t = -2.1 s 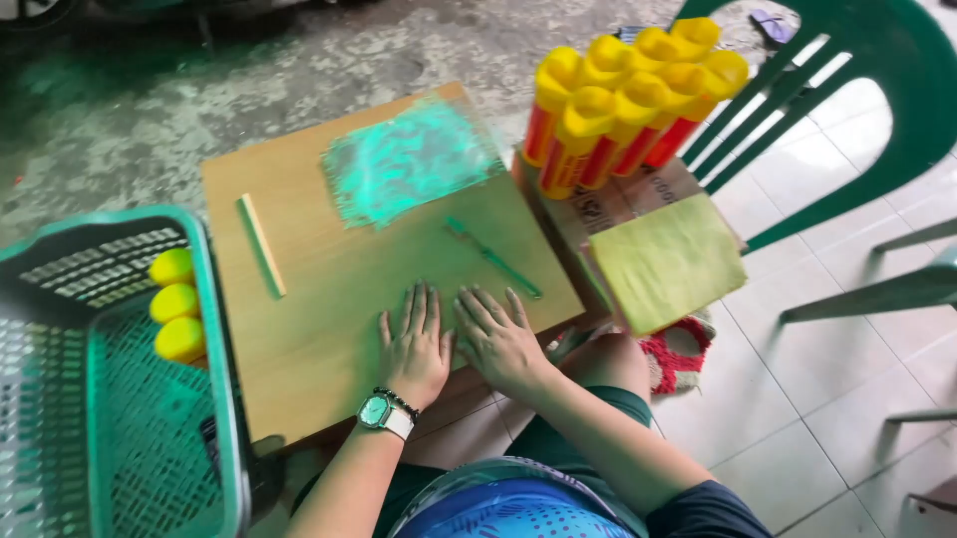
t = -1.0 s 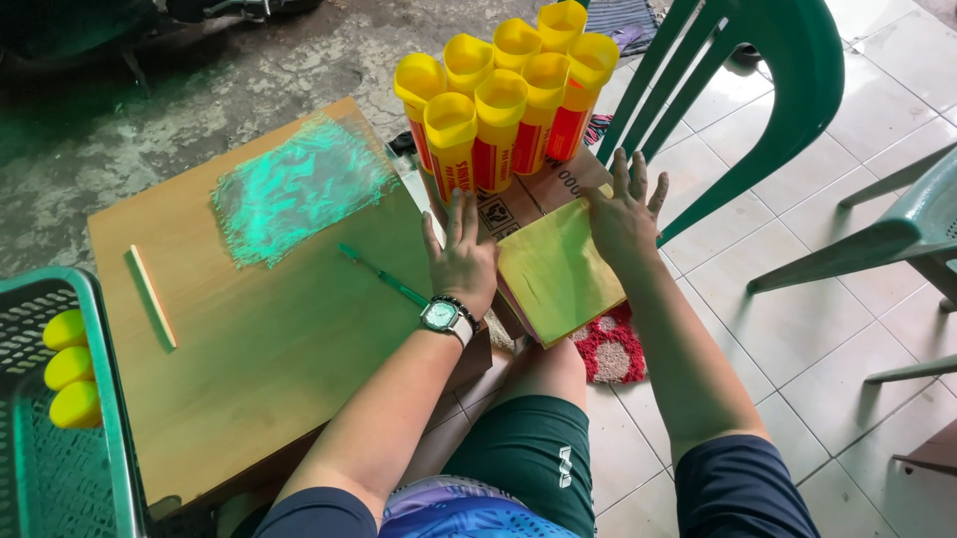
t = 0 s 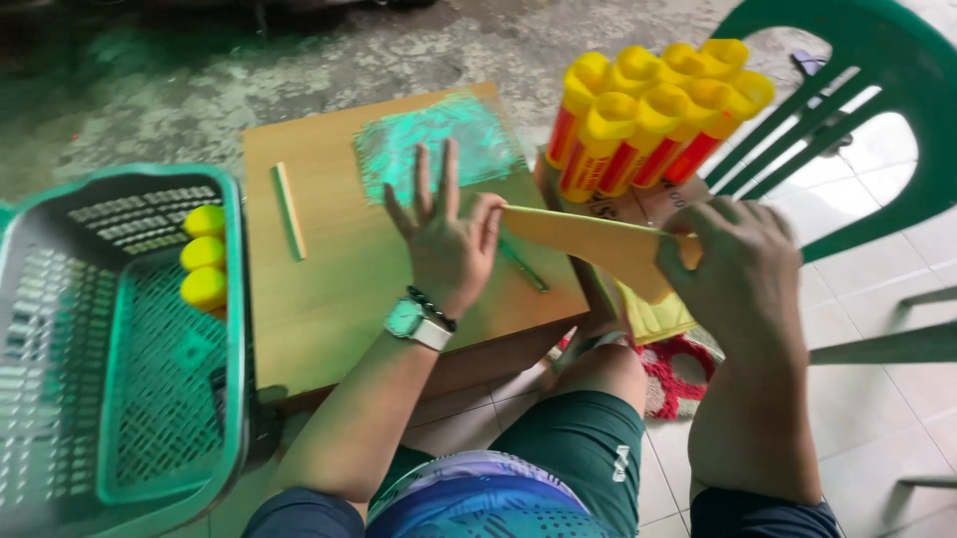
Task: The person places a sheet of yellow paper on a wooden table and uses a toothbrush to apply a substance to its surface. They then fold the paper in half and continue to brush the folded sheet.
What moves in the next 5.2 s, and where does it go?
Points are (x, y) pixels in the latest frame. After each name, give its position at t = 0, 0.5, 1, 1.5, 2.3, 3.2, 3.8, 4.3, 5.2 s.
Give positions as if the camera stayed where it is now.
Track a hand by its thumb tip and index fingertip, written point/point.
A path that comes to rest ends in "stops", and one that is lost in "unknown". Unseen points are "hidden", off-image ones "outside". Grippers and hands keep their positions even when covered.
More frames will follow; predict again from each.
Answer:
yellow sheet: (591, 244) (367, 280) (380, 281) (378, 281) (388, 282) (374, 282) stops
green toothbrush: (513, 256) (513, 256) (513, 256) (513, 256) (513, 256) (513, 256) (513, 256) (513, 239) (400, 268)
left hand: (503, 204)/(497, 210) (352, 175)/(346, 169) (325, 274)/(322, 258) (330, 286)/(318, 273) (328, 285)/(316, 270) (338, 335)/(333, 327) (333, 332)/(325, 330) (312, 292)/(312, 271) (324, 298)/(321, 258)
right hand: (661, 236)/(669, 226) (422, 316)/(430, 299) (474, 283)/(479, 276) (433, 312)/(438, 290) (403, 218)/(410, 212) (437, 331)/(444, 314) (444, 326)/(452, 322) (523, 255)/(533, 244) (425, 276)/(410, 264)

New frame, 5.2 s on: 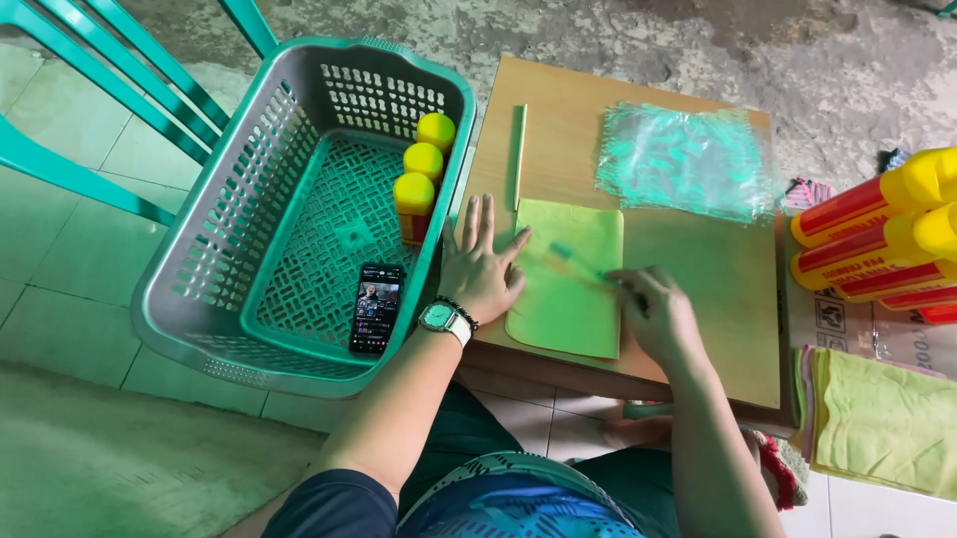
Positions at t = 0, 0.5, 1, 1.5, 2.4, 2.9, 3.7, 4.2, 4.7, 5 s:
green toothbrush: (601, 275) (594, 289) (600, 293) (605, 284) (640, 325) (650, 351) (637, 287) (660, 247) (585, 243) (641, 207)
left hand: (517, 270)/(530, 230) (514, 272)/(530, 231) (515, 272)/(530, 233) (509, 264)/(529, 233) (535, 260)/(528, 230) (536, 262)/(527, 229) (546, 279)/(528, 228) (544, 282)/(524, 223) (547, 282)/(510, 217) (547, 282)/(510, 219)
right hand: (620, 293)/(610, 274) (611, 307)/(601, 291) (616, 311)/(606, 296) (620, 300)/(606, 287) (654, 344)/(647, 330) (661, 362)/(659, 353) (645, 295)/(641, 288) (665, 259)/(660, 248) (596, 251)/(590, 241) (654, 235)/(648, 211)

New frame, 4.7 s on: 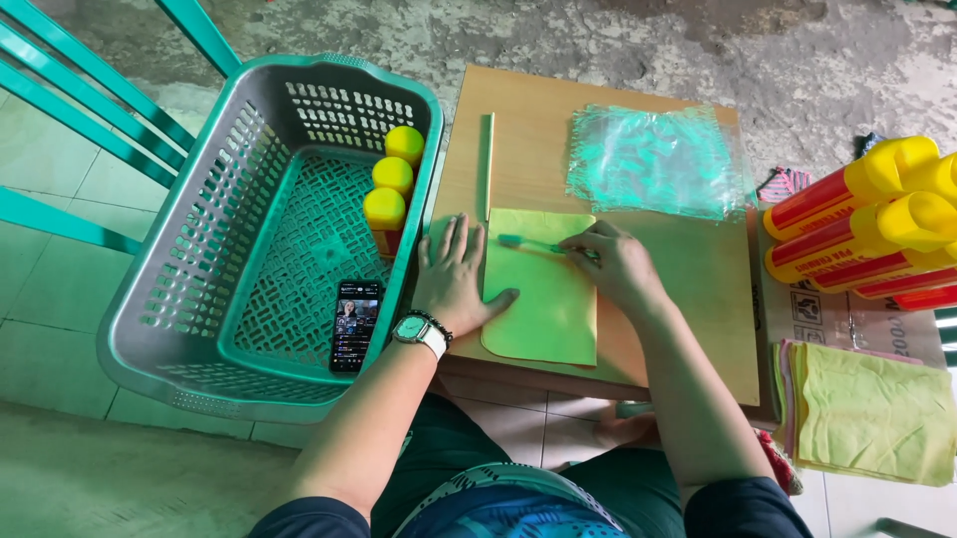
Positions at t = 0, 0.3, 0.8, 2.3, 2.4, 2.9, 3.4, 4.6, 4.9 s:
yellow sheet: (540, 287) (540, 287) (540, 287) (544, 281) (545, 282) (563, 284) (588, 289) (607, 297) (601, 296)
green toothbrush: (559, 250) (612, 210) (704, 222) (706, 230) stops
left hand: (521, 292)/(482, 228) (522, 292)/(483, 229) (505, 277)/(488, 239) (490, 242)/(509, 233) (494, 234)/(510, 231) (548, 222)/(576, 210) (669, 253)/(694, 242) (534, 286)/(525, 245) (514, 249)/(532, 219)
right hand: (571, 257)/(565, 246) (628, 237)/(621, 214) (715, 245)/(713, 229) (488, 307)/(498, 269) (503, 312)/(506, 266) (592, 316)/(579, 272) (694, 349)/(704, 303) (718, 310)/(733, 295) (701, 249)/(698, 242)

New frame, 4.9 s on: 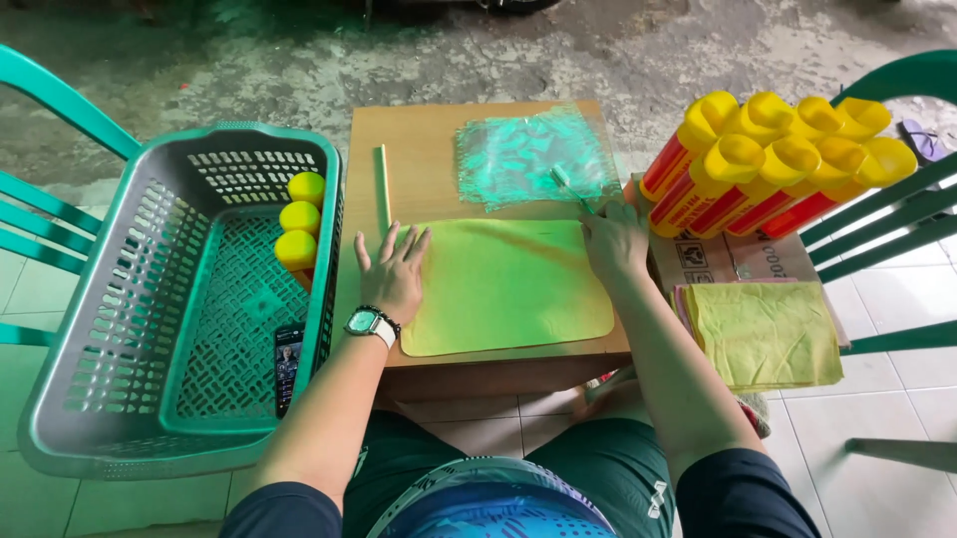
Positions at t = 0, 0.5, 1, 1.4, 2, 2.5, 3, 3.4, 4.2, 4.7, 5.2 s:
green toothbrush: (585, 205) (585, 205) (588, 207) (552, 222) (571, 206) (570, 197) (536, 237) (521, 261) (586, 276) (456, 298) (596, 284)
right hand: (586, 225)/(583, 220) (582, 220)/(586, 220) (604, 222)/(611, 218) (573, 247)/(569, 237) (576, 228)/(589, 223) (581, 213)/(588, 211) (533, 261)/(534, 244) (538, 290)/(524, 267) (600, 313)/(589, 280) (491, 334)/(462, 306) (602, 325)/(595, 281)

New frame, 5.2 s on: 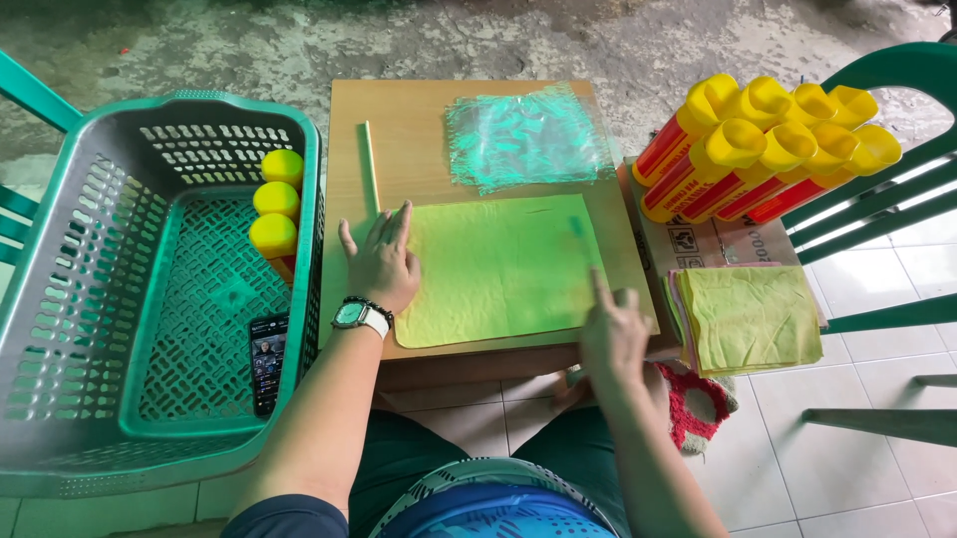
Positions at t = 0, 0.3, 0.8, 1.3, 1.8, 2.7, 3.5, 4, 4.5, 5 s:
green toothbrush: (595, 271) (482, 298) (550, 286) (581, 303) (535, 320) (624, 322) (592, 305) (452, 297) (477, 331) (455, 354)
left hand: (405, 255)/(408, 204) (402, 254)/(410, 204) (403, 254)/(410, 206) (400, 256)/(409, 208) (400, 257)/(411, 211) (411, 296)/(406, 260) (395, 290)/(388, 240) (379, 280)/(347, 230) (378, 280)/(346, 231) (367, 282)/(337, 234)
right hand: (599, 312)/(593, 268) (509, 336)/(485, 303) (569, 332)/(554, 289) (597, 349)/(586, 310) (558, 363)/(540, 328) (636, 376)/(627, 336) (600, 357)/(594, 315) (473, 317)/(461, 299) (506, 354)/(485, 333) (484, 373)/(464, 357)

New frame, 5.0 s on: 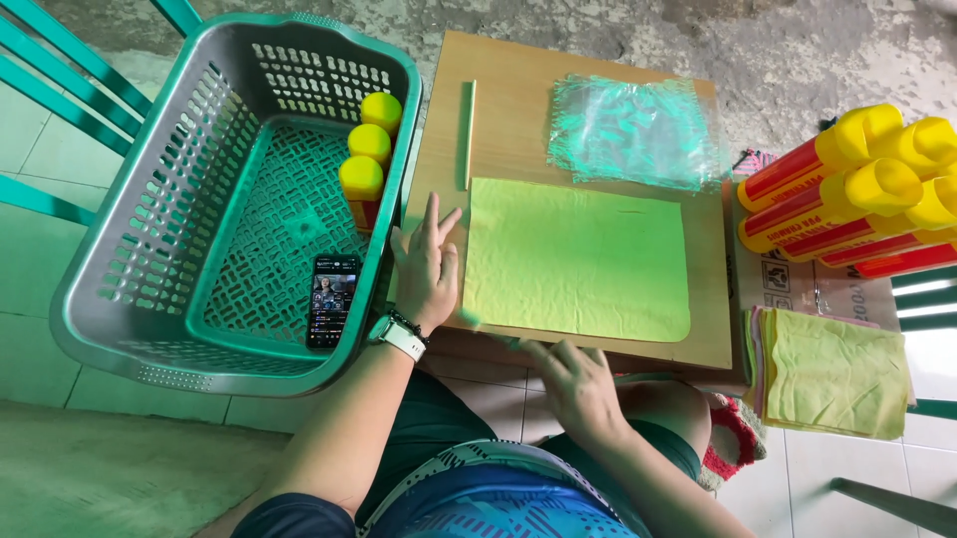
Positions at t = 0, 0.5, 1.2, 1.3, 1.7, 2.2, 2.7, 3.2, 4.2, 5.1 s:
green toothbrush: (516, 341) (532, 279) (539, 197) (537, 216) (540, 196) (560, 199) (576, 242) (583, 257) (636, 247) (677, 277)
left hand: (449, 250)/(432, 196) (458, 238)/(433, 194) (482, 260)/(444, 192) (482, 259)/(445, 191) (481, 260)/(447, 191) (474, 259)/(454, 193) (473, 257)/(482, 216) (474, 257)/(481, 216) (474, 259)/(482, 217) (490, 250)/(482, 214)
right hand: (542, 368)/(525, 347) (559, 304)/(554, 300) (550, 199)/(548, 188) (546, 216)/(543, 206) (550, 193)/(548, 185) (585, 228)/(572, 207) (597, 269)/(581, 244) (597, 291)/(577, 256) (647, 278)/(635, 249) (673, 321)/(672, 277)

